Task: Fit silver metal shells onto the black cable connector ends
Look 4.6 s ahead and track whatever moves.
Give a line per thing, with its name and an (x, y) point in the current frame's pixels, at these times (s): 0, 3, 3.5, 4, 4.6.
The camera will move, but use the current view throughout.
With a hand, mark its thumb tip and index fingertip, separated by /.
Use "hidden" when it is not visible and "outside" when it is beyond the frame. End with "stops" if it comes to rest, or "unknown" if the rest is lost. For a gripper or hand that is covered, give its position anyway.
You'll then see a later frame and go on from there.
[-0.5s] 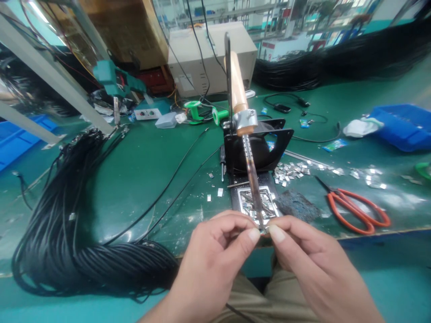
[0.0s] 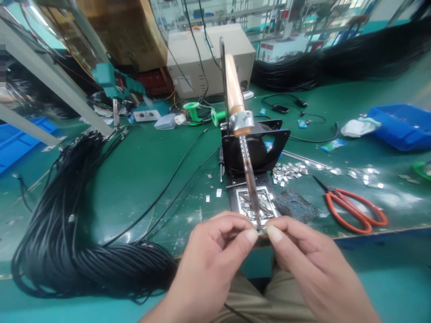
black cable with silver connector end: (261, 232) (264, 241) (264, 242) (263, 237) (262, 237)
left hand: (261, 229)/(265, 241) (261, 239)/(254, 253) (260, 238)/(255, 251) (265, 236)/(255, 248) (264, 233)/(252, 244)

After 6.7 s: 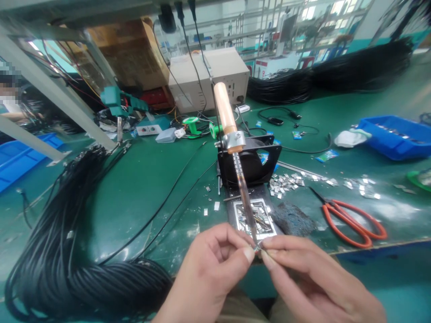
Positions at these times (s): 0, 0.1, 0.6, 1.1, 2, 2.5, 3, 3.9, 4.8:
black cable with silver connector end: (257, 249) (257, 250) (258, 249) (258, 248) (266, 274) (271, 280) (272, 283) (272, 290) (271, 276)
left hand: (257, 248)/(247, 259) (257, 249)/(247, 260) (258, 247)/(248, 258) (257, 247)/(247, 258) (265, 272)/(264, 285) (265, 281)/(270, 288) (265, 282)/(276, 287) (266, 287)/(279, 304) (257, 286)/(269, 282)

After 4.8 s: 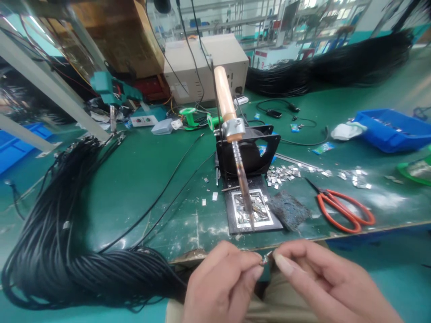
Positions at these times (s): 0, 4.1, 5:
black cable with silver connector end: (266, 259) (259, 261) (258, 246)
left hand: (252, 268)/(264, 265) (261, 256)/(252, 266) (257, 244)/(252, 258)

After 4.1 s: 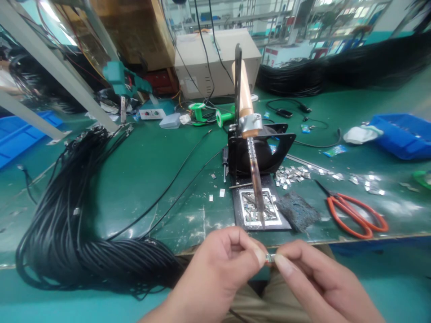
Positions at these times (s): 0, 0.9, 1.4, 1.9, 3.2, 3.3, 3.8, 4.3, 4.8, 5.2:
black cable with silver connector end: (269, 258) (268, 244) (269, 245) (269, 244) (267, 232) stops
left hand: (271, 254)/(262, 263) (267, 241)/(261, 255) (270, 242)/(263, 258) (270, 240)/(263, 255) (267, 228)/(262, 243) (267, 228)/(262, 242) (266, 230)/(261, 245) (270, 233)/(265, 245) stops

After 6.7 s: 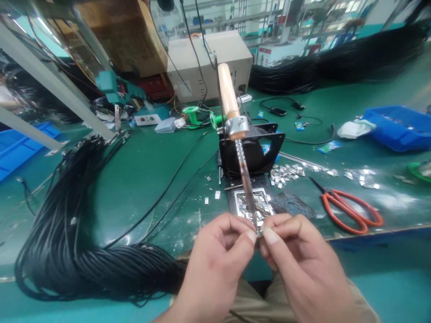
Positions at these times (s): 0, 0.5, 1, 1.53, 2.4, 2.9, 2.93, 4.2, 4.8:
black cable with silver connector end: (259, 234) (259, 241) (259, 238) (257, 234) (257, 234) (263, 247) (263, 247) (264, 247) (262, 244)
left hand: (261, 230)/(258, 244) (262, 241)/(260, 253) (259, 238)/(252, 250) (258, 233)/(249, 246) (256, 231)/(250, 245) (265, 246)/(260, 260) (265, 247)/(260, 260) (257, 247)/(261, 261) (262, 244)/(254, 255)
right hand: (266, 229)/(273, 250) (262, 229)/(273, 251) (269, 233)/(276, 254) (270, 248)/(275, 260) (269, 248)/(269, 260) (279, 256)/(283, 266) (279, 256)/(283, 266) (274, 240)/(277, 256) (275, 255)/(278, 268)

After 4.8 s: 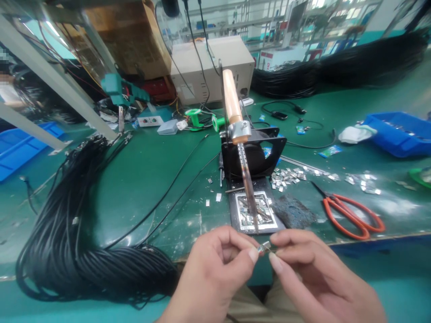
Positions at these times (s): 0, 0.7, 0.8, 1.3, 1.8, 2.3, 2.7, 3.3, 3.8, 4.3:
black cable with silver connector end: (263, 248) (261, 237) (261, 237) (261, 237) (261, 237) (261, 239) (261, 241) (261, 236) stops
left hand: (263, 248)/(255, 259) (258, 237)/(255, 248) (259, 237)/(255, 247) (259, 236)/(254, 246) (258, 236)/(255, 246) (259, 239)/(254, 251) (262, 238)/(255, 250) (262, 233)/(253, 247) (259, 233)/(253, 246) (258, 234)/(250, 247)
right hand: (276, 259)/(279, 272) (268, 248)/(267, 257) (269, 248)/(268, 259) (270, 246)/(269, 256) (269, 248)/(268, 257) (270, 241)/(270, 255) (268, 233)/(273, 248) stops

